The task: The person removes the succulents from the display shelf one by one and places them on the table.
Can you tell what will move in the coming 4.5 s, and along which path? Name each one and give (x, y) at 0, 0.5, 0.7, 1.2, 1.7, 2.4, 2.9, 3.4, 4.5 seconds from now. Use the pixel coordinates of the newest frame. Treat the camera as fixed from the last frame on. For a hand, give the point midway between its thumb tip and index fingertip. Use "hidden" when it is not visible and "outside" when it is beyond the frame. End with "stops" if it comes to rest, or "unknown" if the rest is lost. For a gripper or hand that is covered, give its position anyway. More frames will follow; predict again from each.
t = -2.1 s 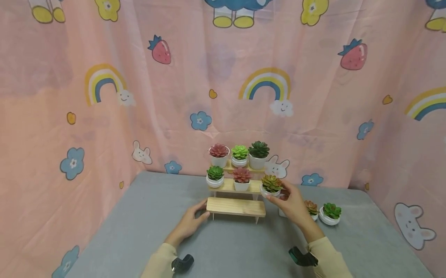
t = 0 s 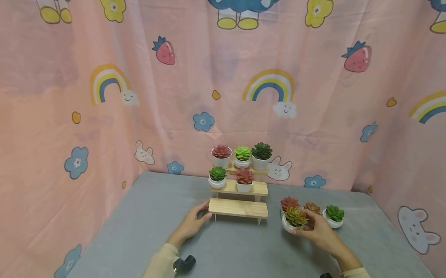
yellow-green succulent in round white pot: (294, 220) (293, 226) (293, 227) (293, 229) stops
right hand: (300, 219) (297, 225) (298, 227) (298, 227) (298, 226) (300, 221) (301, 216) (299, 214) (278, 197)

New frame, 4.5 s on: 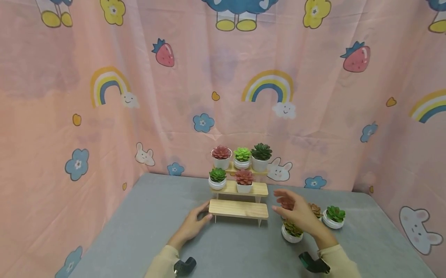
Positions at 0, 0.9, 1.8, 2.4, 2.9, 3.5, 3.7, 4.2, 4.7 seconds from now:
red succulent in heart-shaped white pot: (245, 181) (245, 181) (245, 181) (246, 182) (255, 188) (283, 205) (292, 206) (316, 215) (320, 220)
right hand: (278, 197) (257, 182) (253, 180) (253, 182) (262, 187) (290, 203) (299, 202) (321, 213) (328, 219)

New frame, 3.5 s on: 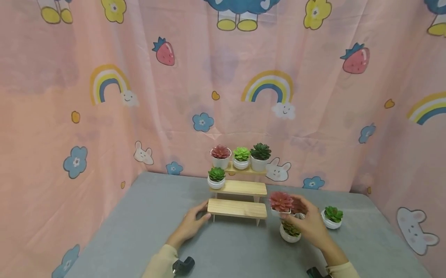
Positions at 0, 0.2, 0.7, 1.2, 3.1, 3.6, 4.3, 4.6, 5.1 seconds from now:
red succulent in heart-shaped white pot: (282, 205) (291, 205) (314, 214) (318, 220) (318, 233) stops
right hand: (288, 202) (298, 202) (319, 213) (326, 219) (323, 233) (323, 233) (326, 227) (328, 220) (321, 214)

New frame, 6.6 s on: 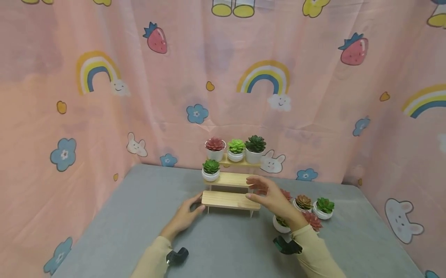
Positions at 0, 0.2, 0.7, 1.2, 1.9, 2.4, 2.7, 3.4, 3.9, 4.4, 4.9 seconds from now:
green succulent in round white pot: (210, 170) (210, 170) (210, 170) (210, 170) (210, 170) (211, 170) (212, 171) (218, 172) (224, 174) (238, 181) (253, 188)
right hand: (252, 186) (247, 184) (236, 177) (226, 172) (219, 169) (218, 170) (218, 170) (223, 171) (231, 174) (243, 181) (259, 188)

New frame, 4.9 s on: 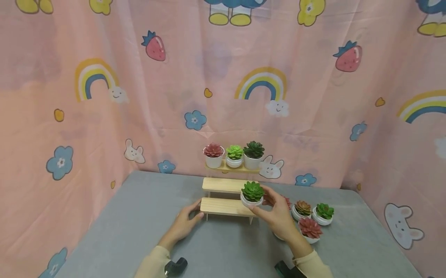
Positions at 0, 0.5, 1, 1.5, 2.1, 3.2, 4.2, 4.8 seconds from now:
green succulent in round white pot: (252, 194) (275, 203) (296, 203) (317, 204) (335, 212) (332, 234) stops
right hand: (258, 194) (281, 199) (300, 200) (322, 202) (338, 209) (335, 229) (341, 220) (331, 207)

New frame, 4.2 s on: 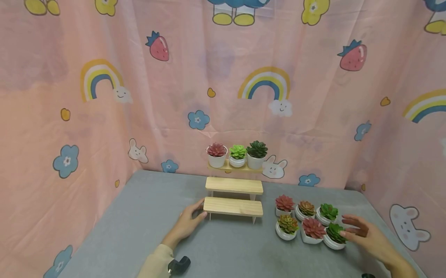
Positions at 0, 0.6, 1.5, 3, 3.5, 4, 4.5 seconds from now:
right hand: (346, 220) (335, 207) (314, 209) (291, 184) (282, 174) (273, 162) (267, 152)

